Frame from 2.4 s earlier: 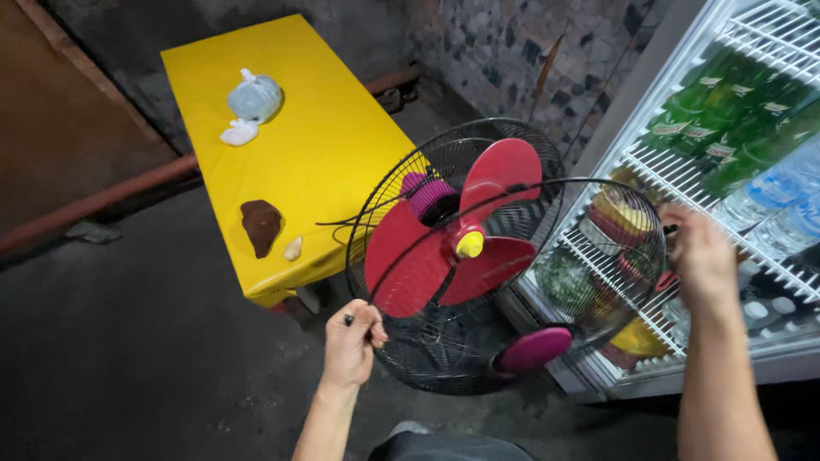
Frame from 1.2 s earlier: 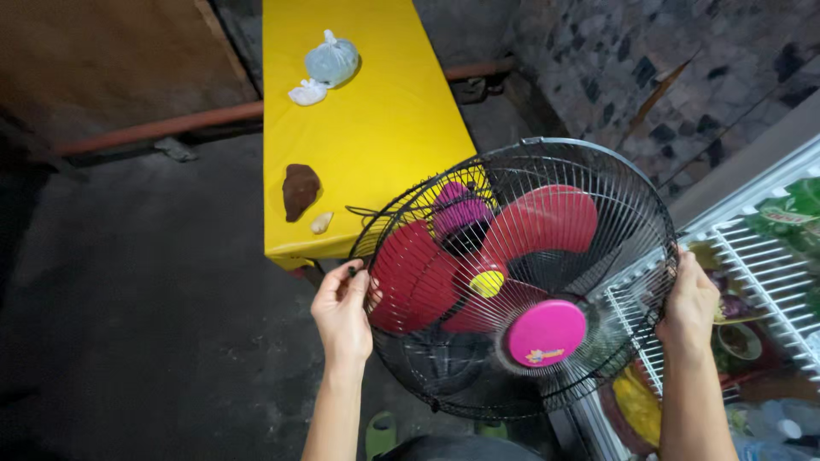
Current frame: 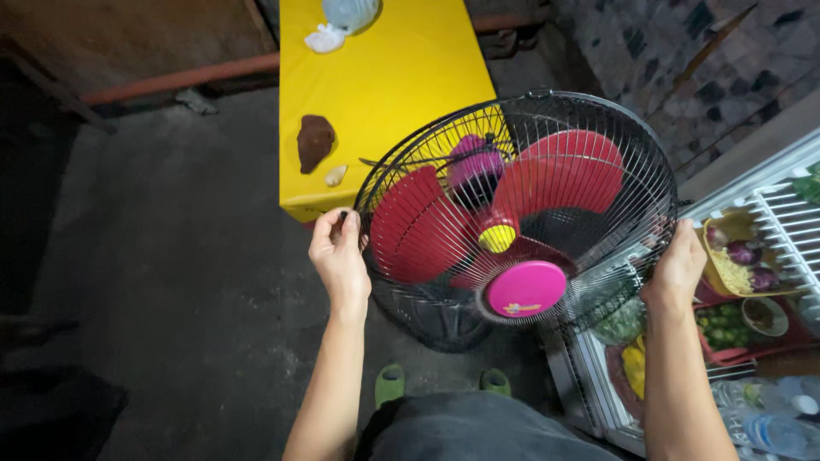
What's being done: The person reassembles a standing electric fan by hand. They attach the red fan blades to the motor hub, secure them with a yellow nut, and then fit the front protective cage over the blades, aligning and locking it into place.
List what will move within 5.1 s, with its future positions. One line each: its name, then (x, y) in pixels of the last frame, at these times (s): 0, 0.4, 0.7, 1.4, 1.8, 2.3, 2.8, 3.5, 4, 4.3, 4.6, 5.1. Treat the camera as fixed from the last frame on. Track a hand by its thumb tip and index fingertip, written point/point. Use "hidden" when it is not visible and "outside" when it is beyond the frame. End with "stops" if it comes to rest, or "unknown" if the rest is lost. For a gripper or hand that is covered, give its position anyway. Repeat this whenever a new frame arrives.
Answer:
black wire front fan cage with pink center cap: (525, 284) (510, 280) (511, 277) (505, 273) (503, 273) (500, 274) (496, 277) (503, 281) stops
left hand: (352, 215)/(351, 212) (345, 220)/(343, 218) (347, 225)/(344, 216) (354, 215)/(351, 208) (353, 214)/(352, 210) (350, 215)/(351, 215) (346, 219)/(348, 222) (395, 293)/(392, 283) (400, 290)/(401, 281) (402, 291)/(403, 283) (403, 289)/(402, 275) (352, 268)/(344, 261)
right hand: (688, 222)/(661, 218) (672, 216)/(646, 215) (672, 217)/(643, 214) (664, 218)/(644, 219) (657, 220)/(645, 220) (607, 270)/(603, 264) (583, 282)/(582, 270) stops

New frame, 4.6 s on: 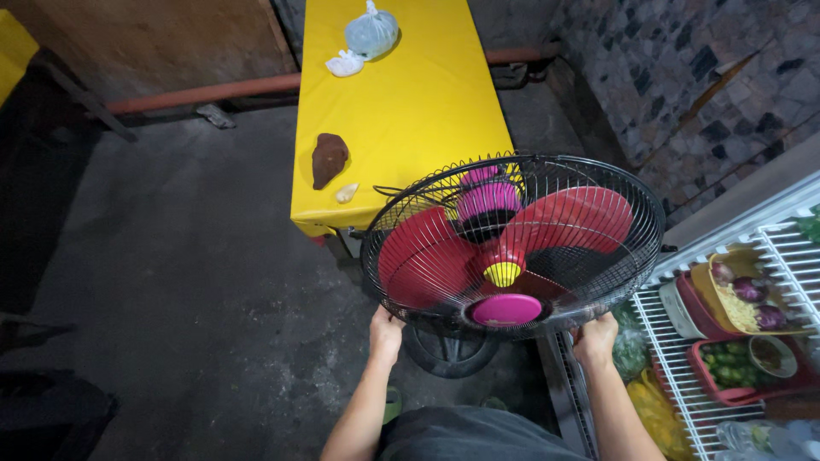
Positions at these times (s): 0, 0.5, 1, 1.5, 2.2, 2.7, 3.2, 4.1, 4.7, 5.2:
black wire front fan cage with pink center cap: (506, 305) (504, 302) (506, 304) (502, 303) (509, 306) (498, 304) (500, 307) (492, 318) (491, 318) (496, 310)
left hand: (405, 310)/(404, 296) (355, 288)/(348, 281) (550, 156)/(532, 130) (559, 156)/(536, 159) (553, 156)/(530, 156) (521, 153)/(517, 141) (411, 351)/(416, 347) (443, 321)/(452, 314) (449, 321)/(460, 316) (396, 323)/(397, 318)
right hand: (581, 309)/(582, 301) (580, 304)/(582, 299) (579, 301)/(581, 296) (579, 303)/(580, 298) (664, 275)/(644, 256) (661, 272)/(632, 265) (654, 270)/(632, 265) (653, 276)/(631, 269) (668, 266)/(639, 263) (669, 266)/(636, 259)

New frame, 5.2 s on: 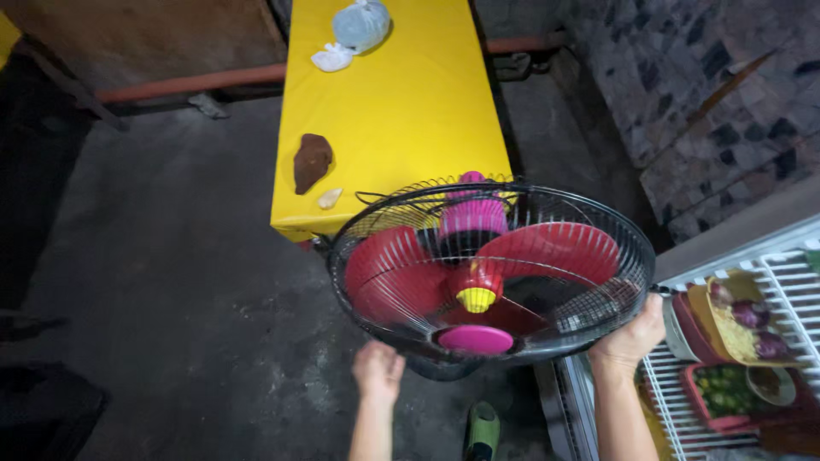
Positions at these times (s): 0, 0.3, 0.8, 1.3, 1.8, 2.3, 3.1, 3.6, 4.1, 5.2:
left hand: (376, 338)/(377, 332) (314, 280)/(321, 267) (326, 254)/(328, 255) (327, 262)/(315, 246) (309, 249)/(319, 255) (310, 250)/(316, 240) (305, 250)/(356, 255) (317, 265)/(344, 259) (307, 256)/(346, 266) (328, 274)/(353, 263)
right hand: (662, 299)/(627, 287) (658, 294)/(624, 283) (658, 298)/(623, 286) (657, 298)/(624, 284) (654, 296)/(620, 279) (655, 294)/(622, 279) (656, 299)/(618, 282) (654, 302)/(622, 284) (648, 302)/(620, 279) (650, 291)/(624, 270)

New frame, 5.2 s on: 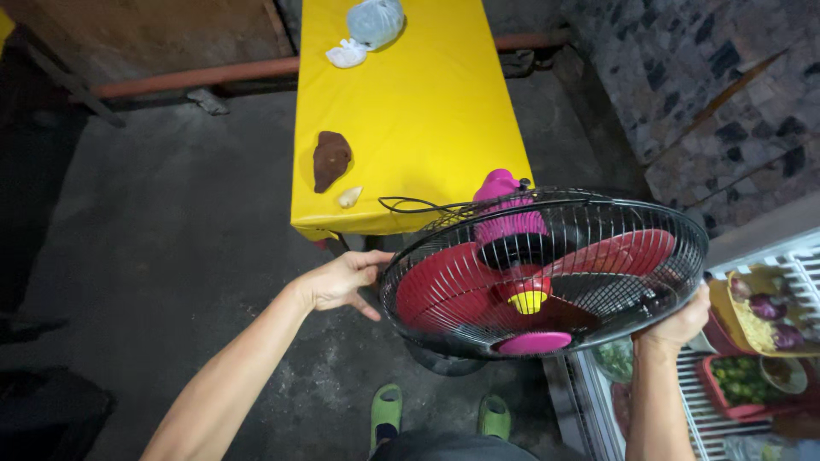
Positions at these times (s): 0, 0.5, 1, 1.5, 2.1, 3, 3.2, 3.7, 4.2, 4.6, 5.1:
black wire front fan cage with pink center cap: (534, 338) (537, 338) (574, 343) (572, 344) (564, 343) (571, 351) (598, 361) (563, 346) (561, 345) (563, 342) (506, 341)
standing fan with red blades and pink motor: (524, 277) (528, 277) (570, 279) (567, 279) (560, 277) (564, 285) (592, 294) (560, 281) (555, 281) (556, 278) (503, 279)
left hand: (381, 271)/(402, 260) (402, 231)/(407, 210) (522, 225)/(507, 194) (520, 227)/(501, 199) (514, 232)/(499, 200) (523, 235)/(504, 204) (535, 234)/(518, 205) (525, 223)/(515, 196) (528, 226)/(515, 199) (530, 221)/(515, 197) (357, 257)/(354, 246)
right hand: (705, 284)/(675, 263) (706, 290)/(681, 280) (712, 301)/(710, 269) (717, 287)/(705, 264) (720, 273)/(696, 264) (740, 267)/(709, 254) (798, 274)/(766, 249) (695, 242)/(676, 250) (669, 239)/(655, 240) (667, 236)/(651, 236) (671, 296)/(651, 293)

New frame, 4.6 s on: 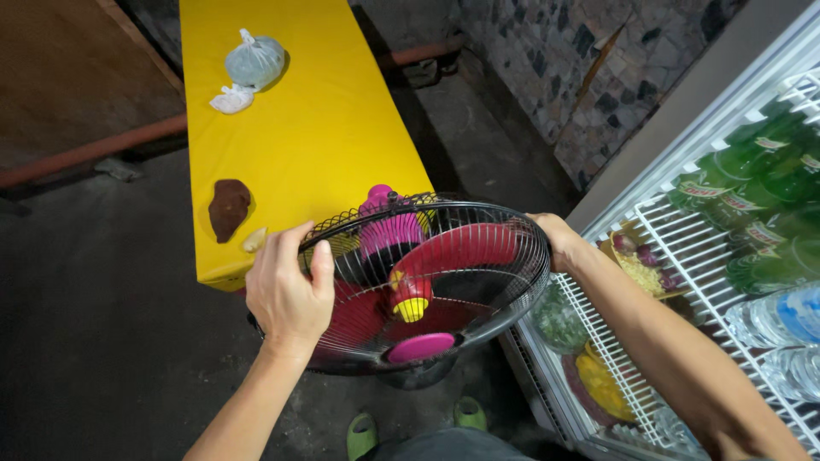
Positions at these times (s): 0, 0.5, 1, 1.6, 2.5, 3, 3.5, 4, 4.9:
black wire front fan cage with pink center cap: (422, 342) (417, 346) (424, 329) (434, 325) (425, 330) (426, 334) (445, 312) (454, 306) (430, 328)
standing fan with red blades and pink motor: (406, 283) (401, 290) (401, 282) (405, 280) (398, 297) (397, 302) (409, 276) (414, 270) (356, 302)
left hand: (326, 243)/(310, 224) (203, 309)/(203, 298) (331, 338)/(347, 328) (363, 353)/(371, 341) (442, 239)/(414, 210) (436, 254)/(409, 222) (194, 310)/(197, 307) (348, 341)/(354, 336) (333, 334)/(385, 317)
right hand: (517, 218)/(505, 221) (546, 269)/(531, 271) (489, 315)/(479, 317) (476, 316)/(470, 312) (511, 327)/(476, 310) (506, 315)/(484, 316) (494, 306)/(479, 303) (551, 282)/(543, 269) (418, 197)/(426, 196)

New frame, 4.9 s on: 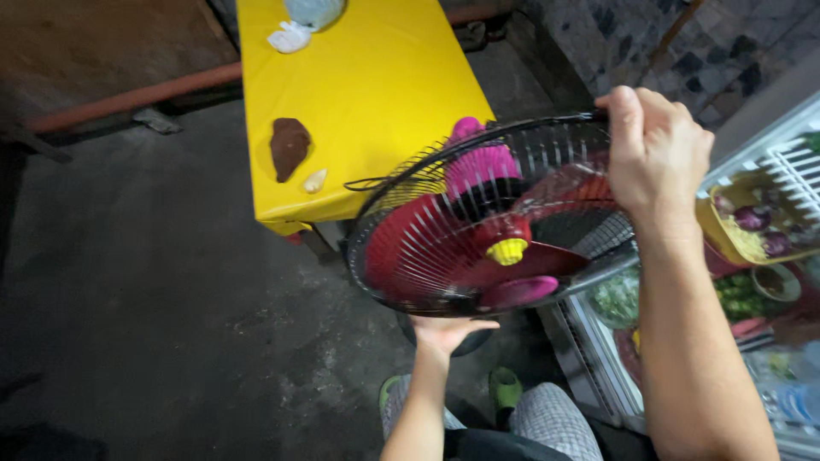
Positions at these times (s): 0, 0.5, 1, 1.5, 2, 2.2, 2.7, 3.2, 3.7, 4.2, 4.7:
black wire front fan cage with pink center cap: (519, 287) (519, 297) (522, 302) (522, 298) (519, 304) (518, 305) (535, 303) (539, 291) (519, 305) stops
standing fan with red blades and pink motor: (500, 229) (504, 224) (499, 223) (489, 218) (494, 219) (491, 218) (497, 225) (521, 218) (521, 230) (525, 239) (520, 237)
left hand: (410, 286)/(467, 272) (417, 287)/(449, 270) (411, 292)/(451, 280) (403, 291)/(444, 273) (412, 292)/(439, 279) (411, 291)/(439, 281) (412, 316)/(415, 305) (458, 133)/(456, 105) (663, 150)/(613, 133) (672, 144)/(631, 142) (656, 155)/(617, 152)
right hand: (621, 88)/(606, 100) (629, 105)/(608, 116) (629, 108)/(606, 112) (623, 104)/(606, 104) (629, 108)/(606, 120) (635, 113)/(610, 120) (673, 109)/(637, 117) (553, 343)/(533, 346) (427, 305)/(405, 297) (431, 300)/(416, 284) (445, 308)/(426, 279)

